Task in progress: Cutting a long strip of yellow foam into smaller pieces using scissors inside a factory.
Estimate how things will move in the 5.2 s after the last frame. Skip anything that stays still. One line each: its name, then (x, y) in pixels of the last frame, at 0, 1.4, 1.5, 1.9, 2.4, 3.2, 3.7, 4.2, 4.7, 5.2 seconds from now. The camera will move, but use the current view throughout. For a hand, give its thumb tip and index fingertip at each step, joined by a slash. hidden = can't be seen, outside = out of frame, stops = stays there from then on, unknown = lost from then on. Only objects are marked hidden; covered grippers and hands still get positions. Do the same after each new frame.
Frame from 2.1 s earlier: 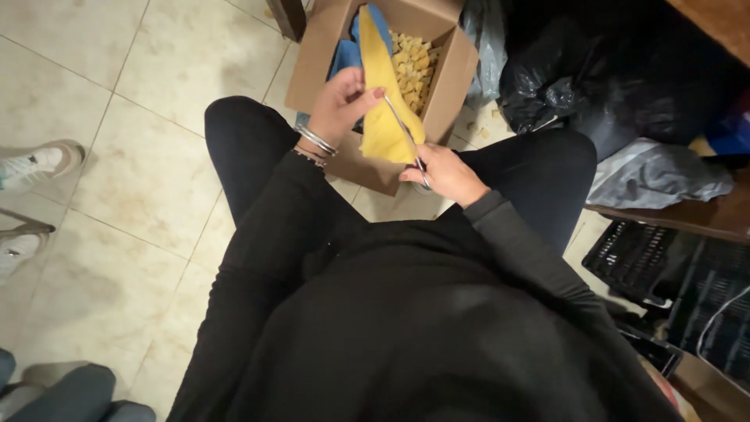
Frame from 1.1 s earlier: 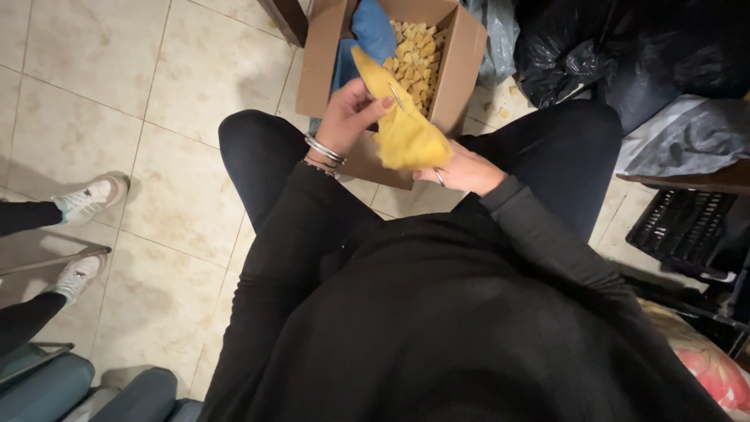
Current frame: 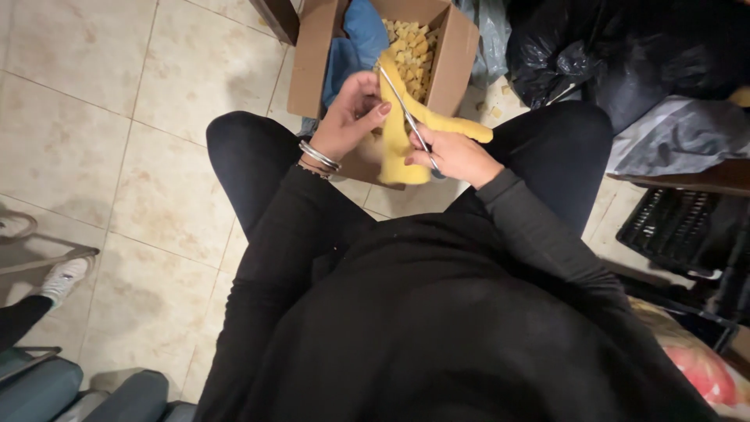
metal scissors: (410, 121) (411, 109) (410, 106) (408, 113) (408, 113) (407, 118) (407, 118) (404, 122) (408, 129) (405, 130)
yellow foam strip: (401, 122) (334, 109) (333, 111) (331, 114) (337, 112) (346, 117) (347, 115) (349, 115) (360, 133) (366, 135)
left hand: (388, 114)/(384, 84) (325, 79)/(319, 79) (327, 79)/(318, 78) (322, 87)/(311, 82) (332, 88)/(311, 79) (340, 88)/(333, 84) (341, 92)/(336, 90) (342, 87)/(337, 85) (356, 97)/(344, 99) (359, 106)/(351, 102)
right hand: (411, 162)/(423, 153) (404, 134)/(407, 143) (403, 131)/(409, 140) (403, 137)/(408, 148) (400, 135)/(408, 146) (402, 144)/(404, 151) (401, 141)/(404, 151) (401, 144)/(405, 156) (406, 153)/(413, 163) (404, 158)/(411, 162)

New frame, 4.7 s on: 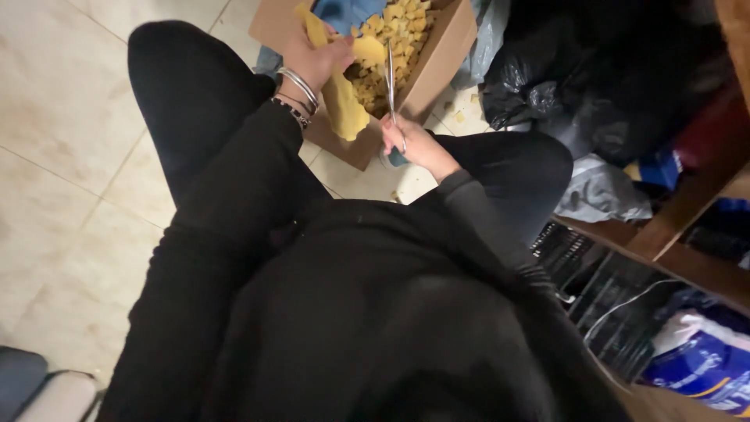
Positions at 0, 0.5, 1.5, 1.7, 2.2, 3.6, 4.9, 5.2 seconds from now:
metal scissors: (391, 98) (388, 99) (389, 101) (393, 88) (397, 83) (387, 97) (437, 54) (407, 83)
yellow foam strip: (337, 82) (344, 87) (345, 85) (346, 84) (348, 93) (342, 95) (389, 53) (367, 36)
left hand: (347, 39)/(332, 36) (347, 51)/(339, 43) (360, 51)/(342, 33) (363, 49)/(352, 39) (369, 63)/(361, 48) (373, 60)/(363, 56) (391, 74)/(383, 33) (343, 50)/(353, 24)
right hand: (383, 123)/(383, 135) (379, 127)/(383, 134) (378, 126)/(378, 136) (379, 118)/(384, 125) (383, 114)/(385, 122) (377, 122)/(379, 135) (397, 92)/(400, 89) (390, 110)/(395, 114)

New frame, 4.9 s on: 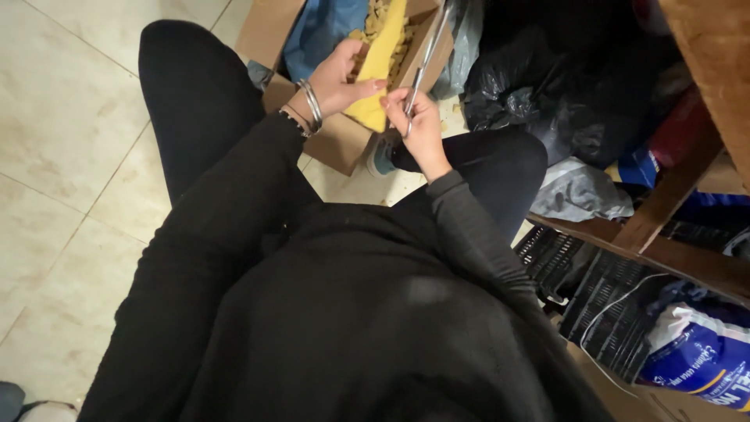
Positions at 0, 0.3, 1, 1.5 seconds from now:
metal scissors: (422, 70) (394, 97) (372, 95) (369, 102)
yellow foam strip: (376, 68) (355, 52) (326, 60) (330, 65)
left hand: (378, 88)/(371, 50) (332, 64)/(342, 41) (293, 49)/(302, 39) (309, 49)/(310, 45)
right hand: (385, 105)/(387, 103) (378, 122)/(382, 126) (363, 121)/(363, 135) (362, 128)/(365, 137)

